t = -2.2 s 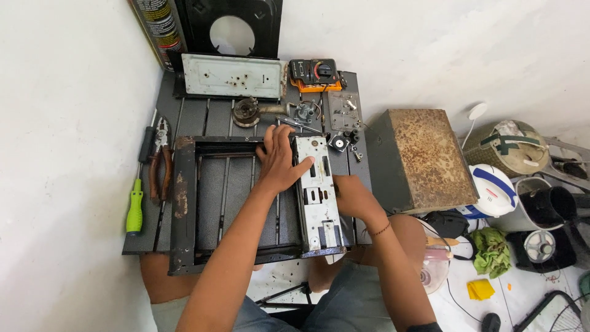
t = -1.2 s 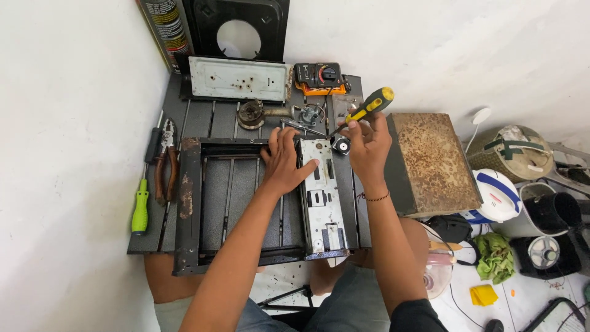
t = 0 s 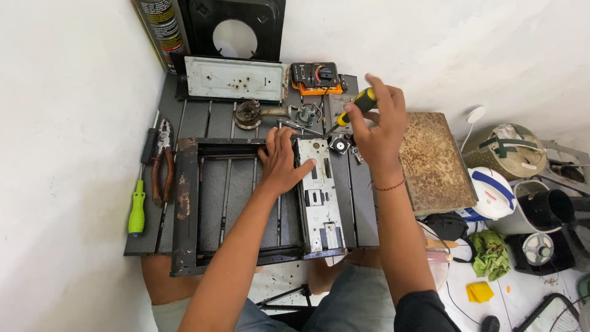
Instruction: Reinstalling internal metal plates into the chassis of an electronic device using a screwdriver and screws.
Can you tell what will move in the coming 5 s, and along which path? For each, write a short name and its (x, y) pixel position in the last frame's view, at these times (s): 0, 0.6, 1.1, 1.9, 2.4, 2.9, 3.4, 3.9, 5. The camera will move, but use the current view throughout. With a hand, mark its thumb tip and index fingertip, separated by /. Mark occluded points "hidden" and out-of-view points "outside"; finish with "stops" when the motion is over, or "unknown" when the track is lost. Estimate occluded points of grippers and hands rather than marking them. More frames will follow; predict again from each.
yellow and black screwdriver: (356, 108) (357, 110) (359, 110) (358, 110) (347, 105) (359, 125) (308, 231) (171, 258) (159, 169)
left hand: (314, 161)/(297, 135) (313, 161)/(297, 136) (313, 161)/(298, 136) (313, 161)/(297, 136) (313, 161)/(297, 137) (314, 161)/(296, 134) (277, 212)/(303, 194) (189, 253)/(186, 249) (154, 182)/(155, 158)
right hand: (349, 102)/(367, 76) (372, 103)/(366, 79) (367, 99)/(367, 77) (356, 94)/(365, 78) (350, 94)/(347, 76) (352, 128)/(357, 112) (317, 261)/(315, 263) (296, 290)/(294, 290) (321, 282)/(319, 280)

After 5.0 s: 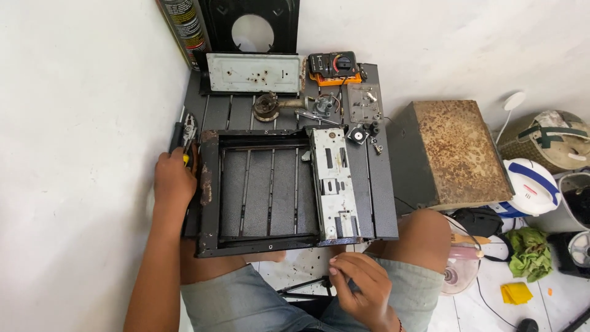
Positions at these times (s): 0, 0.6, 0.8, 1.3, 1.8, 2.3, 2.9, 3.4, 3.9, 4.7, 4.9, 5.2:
yellow and black screwdriver: (185, 160) (177, 175) stops
rust-spotted light grey metal plate: (255, 73) (255, 73) (255, 73) (251, 74) (276, 67) (283, 173) (269, 195) (276, 202) (275, 264) (266, 212) (265, 206) (265, 204)
left hand: (181, 172)/(181, 150) (237, 209)/(218, 182) (247, 217)/(228, 193) (248, 218)/(229, 194) (246, 215)/(228, 195) (259, 218)/(252, 181) (265, 208)/(266, 192) (273, 214)/(273, 197) (275, 256)/(285, 223) (255, 210)/(257, 192) (253, 205)/(255, 187) (238, 212)/(229, 178)
right hand: (333, 266)/(332, 264) (313, 135)/(313, 123) (296, 75)/(306, 46) (300, 63)/(303, 63) (332, 77)/(332, 67) (370, 186)/(366, 196) (320, 233)/(320, 227) (315, 238)/(311, 221) (338, 213)/(324, 213) (297, 250)/(286, 233) (289, 247)/(286, 224) (290, 244)/(287, 221)

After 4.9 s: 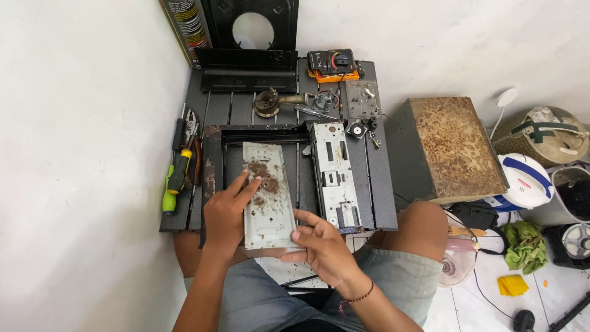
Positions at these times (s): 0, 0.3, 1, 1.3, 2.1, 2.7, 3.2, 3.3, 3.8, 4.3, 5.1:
rust-spotted light grey metal plate: (267, 196) (267, 195) (268, 196) (254, 167) (268, 183) stops
left hand: (255, 196)/(257, 178) (240, 202)/(231, 170) (263, 191)/(265, 180) (250, 173)/(249, 159) (266, 188)/(257, 176) (266, 191)/(258, 187) (259, 180)/(250, 176) (256, 181)/(249, 175) (254, 178)/(249, 173) (267, 184)/(257, 176) (263, 186)/(257, 178)
right hand: (291, 234)/(288, 214) (292, 232)/(289, 211) (285, 259)/(268, 259) (298, 257)/(290, 254) (277, 173)/(283, 175) (276, 171)/(280, 181) (281, 171)/(286, 177) (282, 170)/(287, 177) (279, 170)/(285, 178) (277, 171)/(281, 171) (276, 170)/(278, 167)

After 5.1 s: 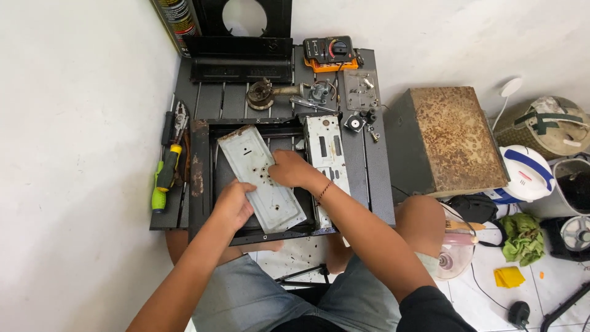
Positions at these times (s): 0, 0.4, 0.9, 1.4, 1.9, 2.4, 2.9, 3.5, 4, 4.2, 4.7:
rust-spotted light grey metal plate: (261, 179) (260, 179) (260, 179) (264, 178) (265, 176) (256, 172) (264, 170) (263, 167) (268, 170) (262, 171) (259, 174)
black metal chassis with silver bracket: (270, 177) (270, 177) (270, 177) (270, 177) (271, 175) (276, 170) (278, 168) (281, 165) stops
left hand: (258, 182)/(252, 172) (243, 168)/(234, 165) (241, 170)/(236, 166) (263, 224)/(243, 195) (269, 245)/(231, 198) (245, 249)/(221, 183) (235, 244)/(219, 195) (236, 239)/(214, 188) (193, 197)/(190, 169) (208, 139)/(182, 114) (228, 139)/(207, 107)
right hand: (271, 165)/(274, 161) (272, 161)/(271, 159) (263, 154)/(271, 143) (261, 167)/(281, 160) (255, 166)/(277, 166) (251, 162)/(277, 166) (255, 169)/(268, 163) (255, 168)/(267, 160) (268, 172)/(288, 162) (254, 172)/(284, 156) (196, 239)/(192, 197)

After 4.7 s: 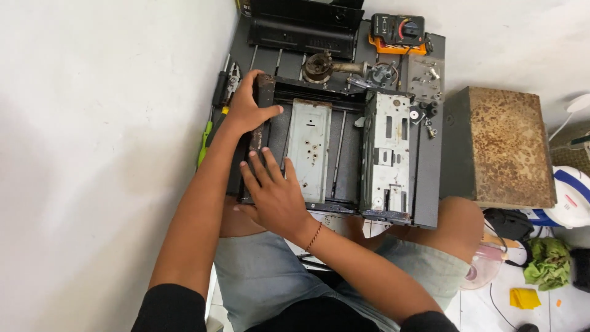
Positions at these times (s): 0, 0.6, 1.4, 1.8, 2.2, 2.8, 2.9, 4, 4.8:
left hand: (280, 110)/(264, 73) (275, 102)/(265, 73) (275, 100)/(269, 75) (277, 101)/(267, 79) (274, 99)/(268, 77) (279, 95)/(274, 74) (284, 94)/(274, 73) (285, 92)/(281, 73) (282, 90)/(282, 73)
right hand: (237, 205)/(241, 163) (237, 201)/(241, 163) (235, 197)/(236, 171) (246, 202)/(243, 171) (249, 200)/(243, 172) (255, 205)/(254, 159) (254, 202)/(257, 162) (332, 159)/(333, 166) (432, 91)/(431, 90)

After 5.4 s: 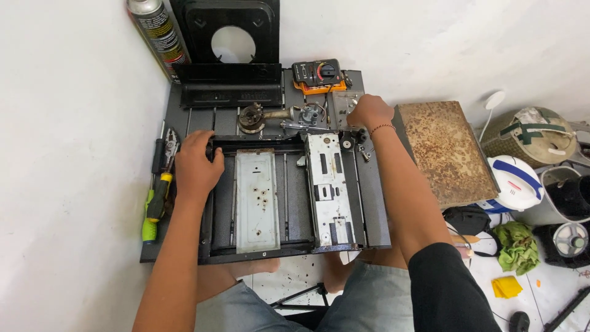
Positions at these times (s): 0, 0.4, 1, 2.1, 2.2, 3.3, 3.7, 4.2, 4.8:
rust-spotted light grey metal plate: (257, 201) (257, 201) (257, 201) (261, 196) (262, 190) stops
small screw: hidden hidden (353, 141) (298, 264) (294, 262) (271, 260) (271, 261) (271, 257) (265, 255)
left hand: (218, 148)/(213, 133) (218, 148)/(212, 133) (217, 148)/(212, 134) (246, 202)/(243, 195) (246, 203)/(241, 194) (244, 202)/(248, 194) (248, 200)/(254, 191) stops
right hand: (354, 119)/(361, 116) (354, 120)/(362, 115) (354, 144)/(354, 141) (300, 262)/(300, 258) (296, 261)/(295, 257) (274, 260)/(270, 257) (274, 260)/(269, 258) (274, 256)/(270, 254) (270, 255)/(266, 251)

